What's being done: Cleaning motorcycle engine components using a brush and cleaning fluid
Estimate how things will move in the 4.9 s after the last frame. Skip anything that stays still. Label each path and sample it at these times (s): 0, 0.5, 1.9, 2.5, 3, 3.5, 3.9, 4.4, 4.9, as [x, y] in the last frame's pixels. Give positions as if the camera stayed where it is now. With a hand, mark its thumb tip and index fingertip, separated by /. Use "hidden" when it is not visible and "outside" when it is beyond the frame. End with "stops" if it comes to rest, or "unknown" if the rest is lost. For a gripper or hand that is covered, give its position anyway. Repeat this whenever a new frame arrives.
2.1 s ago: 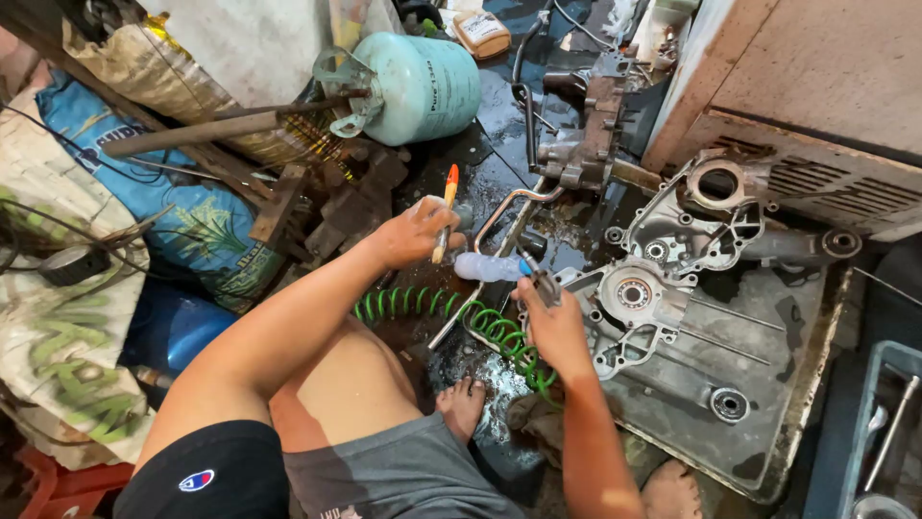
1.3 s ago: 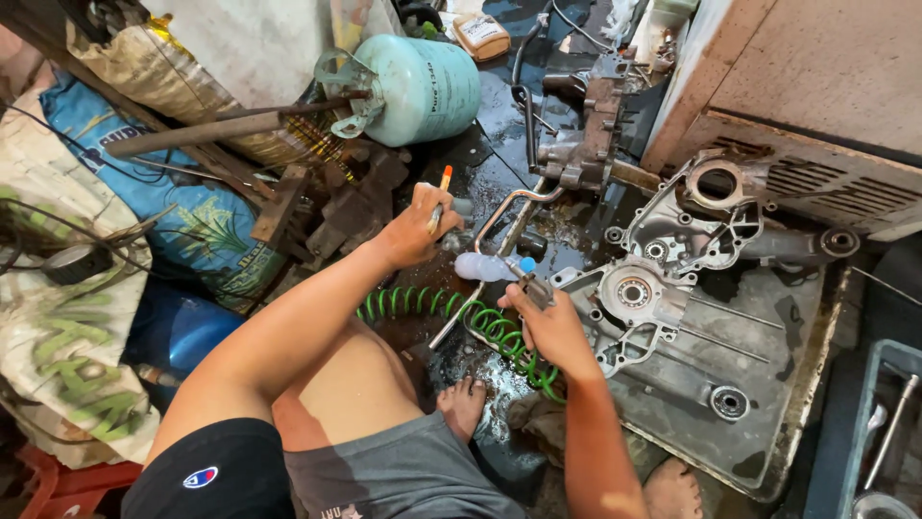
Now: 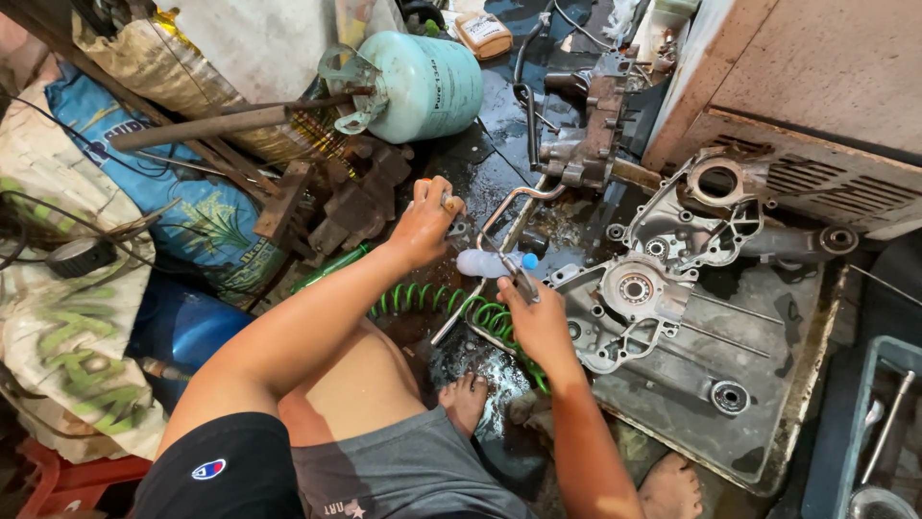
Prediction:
small gray metal engine part: [452, 216] [452, 218] [449, 149] hidden hidden [512, 125] [515, 132] [528, 154] [522, 160]
orange-handled brush: [444, 198] [425, 185] [492, 150] hidden hidden [562, 108] [566, 123] [575, 154] [567, 158]
air blow gun with green coiled hose: [523, 283] [527, 280] [517, 259] [610, 222] [563, 253] [561, 247] [577, 246] [577, 246] [592, 245]
left hand: [451, 240]/[456, 215] [467, 239]/[450, 204] [399, 116]/[440, 125] [601, 77]/[625, 63] unknown
right hand: [502, 282]/[501, 302] [507, 280]/[505, 305] [493, 253]/[486, 269] [589, 212]/[598, 228] [539, 239]/[529, 240] [538, 243]/[534, 250] [553, 235]/[541, 238] [551, 234]/[541, 248] [568, 232]/[553, 253]

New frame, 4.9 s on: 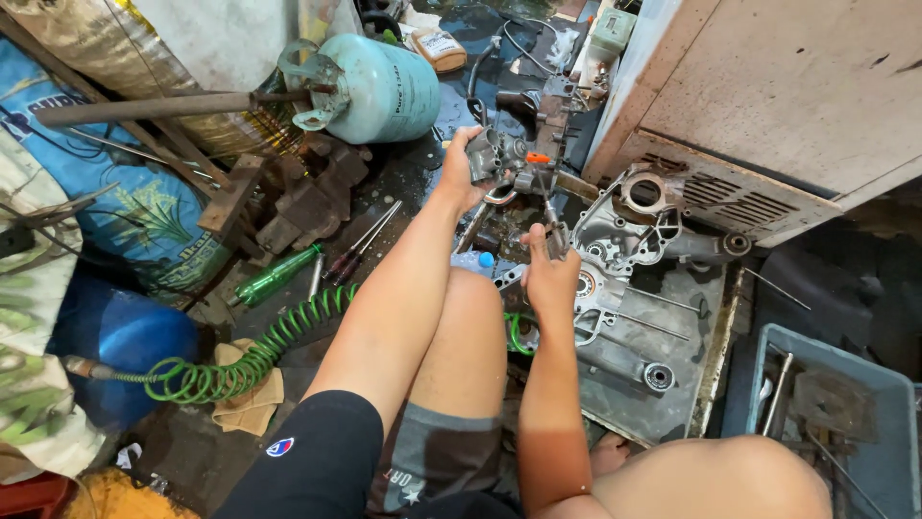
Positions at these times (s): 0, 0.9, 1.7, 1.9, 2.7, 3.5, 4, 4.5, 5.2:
small gray metal engine part: [494, 156] [495, 160] [480, 155] [489, 160] [483, 151] [481, 152] [421, 161] [358, 189] [381, 213]
orange-handled brush: [534, 157] [445, 143] [430, 153] [438, 155] [519, 152] [518, 155] [368, 146] [321, 153] [361, 180]
air blow gun with green coiled hose: [555, 235] [544, 239] [535, 240] [542, 242] [532, 239] [534, 243] [475, 250] hidden hidden
plastic bottle with blue cap: [471, 264] [471, 264] [471, 264] [471, 264] [471, 264] [471, 264] [471, 264] [471, 264] [415, 258]
left hand: [475, 121]/[479, 142] [483, 127]/[486, 140] [472, 132]/[470, 137] [472, 130]/[480, 142] [453, 119]/[470, 132] [453, 118]/[470, 130] [405, 125]/[410, 141] [378, 175]/[372, 183] [393, 207]/[381, 199]
right hand: [536, 223]/[519, 242] [522, 230]/[510, 247] [514, 236]/[503, 258] [524, 232]/[512, 254] [512, 231]/[501, 253] [518, 235]/[506, 254] [466, 234]/[457, 248] [368, 297]/[386, 305] [447, 251]/[472, 226]

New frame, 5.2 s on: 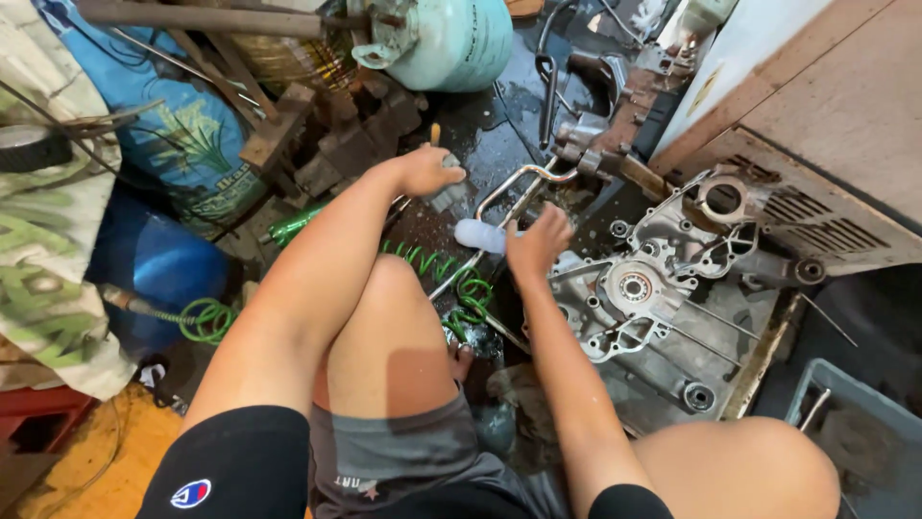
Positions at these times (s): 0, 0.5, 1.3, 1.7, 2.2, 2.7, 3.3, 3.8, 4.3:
small gray metal engine part: [451, 177] [446, 170] [422, 161] [459, 156] [590, 178] [663, 207] [735, 278] [665, 233] [677, 246]
orange-handled brush: [435, 137] [425, 131] [393, 123] [435, 116] [565, 133] [618, 167] [690, 214] [614, 190] [632, 199]
plastic bottle with blue cap: [487, 236] [465, 213] [447, 193] [856, 194] outside [849, 332] outside [803, 331] [811, 336]
left hand: [468, 174]/[451, 161] [453, 168]/[441, 160] [430, 155]/[419, 155] [467, 155]/[455, 158] [607, 172]/[599, 175] [697, 194]/[664, 186] [741, 246]/[741, 256] [690, 200]/[664, 201] [720, 226]/[676, 216]
right hand: [509, 227]/[541, 205] [495, 216]/[509, 214] [473, 183]/[514, 165] outside outside [901, 296]/outside [871, 358]/outside [741, 322]/[760, 295] [735, 316]/[761, 292]

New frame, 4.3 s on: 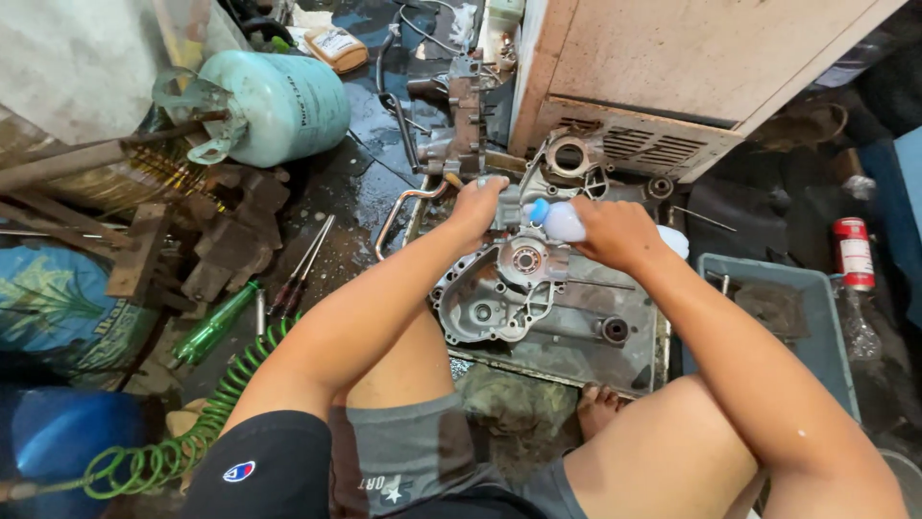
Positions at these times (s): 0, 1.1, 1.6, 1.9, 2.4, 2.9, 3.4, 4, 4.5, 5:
small gray metal engine part: [506, 203] [510, 194] [505, 201] [508, 203] [505, 199] [507, 200] [486, 185] [343, 169] [375, 160] [403, 154]
orange-handled brush: [454, 180] [451, 176] [448, 182] [451, 184] [447, 181] [450, 181] [425, 175] [281, 177] [311, 165] [338, 155]
plastic bottle with blue cap: [591, 226] [595, 230] [584, 243] [582, 240] [593, 247] [582, 268] [531, 250] [371, 286] [376, 299] [376, 299]
left hand: [520, 174]/[499, 181] [506, 159]/[497, 174] [497, 165]/[490, 179] [499, 166]/[494, 180] [499, 160]/[486, 174] [499, 162]/[486, 174] [473, 151]/[473, 160] [318, 132]/[330, 146] [346, 124]/[358, 135] [376, 116]/[387, 130]
right hand: [577, 240]/[586, 213] [591, 244]/[599, 217] [583, 255]/[587, 224] [582, 248]/[590, 224] [588, 255]/[597, 237] [576, 282]/[586, 265] [523, 256]/[535, 253] [381, 305]/[412, 274] [395, 294]/[419, 294] [414, 320]/[424, 316]

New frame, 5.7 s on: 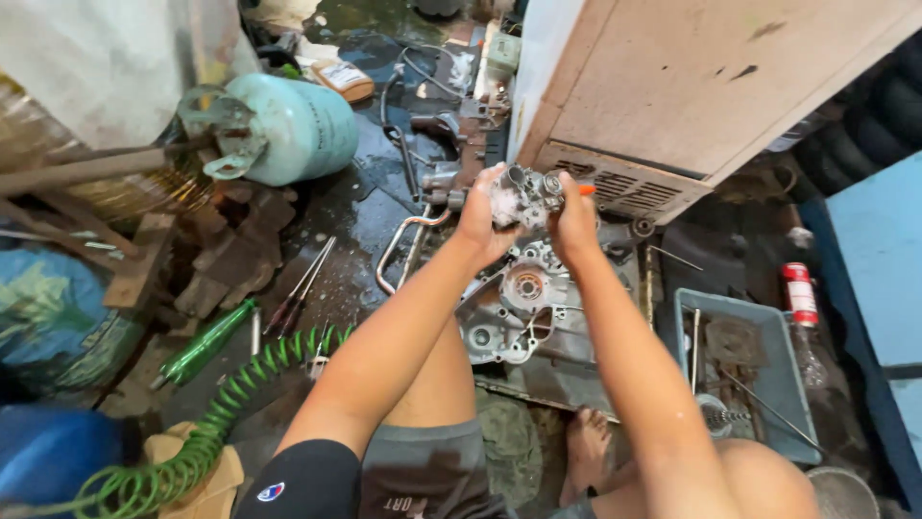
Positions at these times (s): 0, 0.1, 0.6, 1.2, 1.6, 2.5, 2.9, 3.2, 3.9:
small gray metal engine part: [524, 198] [533, 197] [541, 205] [541, 210] [537, 217] [543, 212] [538, 216] [530, 211] [530, 211]
orange-handled brush: [576, 189] [592, 173] [604, 199] [589, 191] [603, 201] [605, 210] [591, 215] stops
left hand: [499, 164]/[518, 172] [511, 165]/[529, 173] [518, 166]/[517, 180] [521, 180]/[526, 196] [512, 191]/[523, 204] [513, 189]/[533, 197] [511, 203]/[530, 211] [500, 193]/[522, 200] [500, 198]/[522, 198]
right hand: [568, 169]/[549, 179] [606, 157]/[581, 168] [595, 196]/[593, 199] [585, 184]/[580, 192] [601, 189]/[596, 203] [598, 205]/[589, 216] [572, 213]/[566, 217] [564, 210]/[556, 218] [568, 207]/[557, 218]

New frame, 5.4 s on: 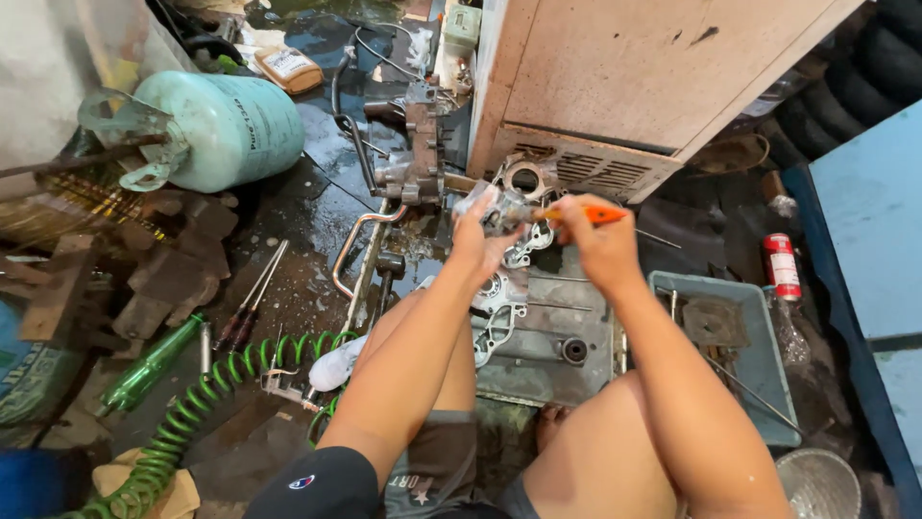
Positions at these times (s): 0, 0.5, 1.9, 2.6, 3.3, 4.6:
small gray metal engine part: [498, 211] [490, 209] [436, 249] [441, 229] [427, 242] [442, 240]
orange-handled brush: [573, 213] [618, 210] [494, 247] [520, 209] [512, 225] [526, 231]
left hand: [490, 188]/[482, 196] [521, 216]/[493, 194] [423, 259]/[443, 213] [426, 247]/[443, 197] [442, 243]/[441, 208] [454, 253]/[451, 209]
right hand: [560, 205]/[551, 216] [617, 194]/[601, 202] [481, 237]/[470, 250] [521, 195]/[508, 206] [518, 209]/[501, 218] [526, 219]/[511, 230]

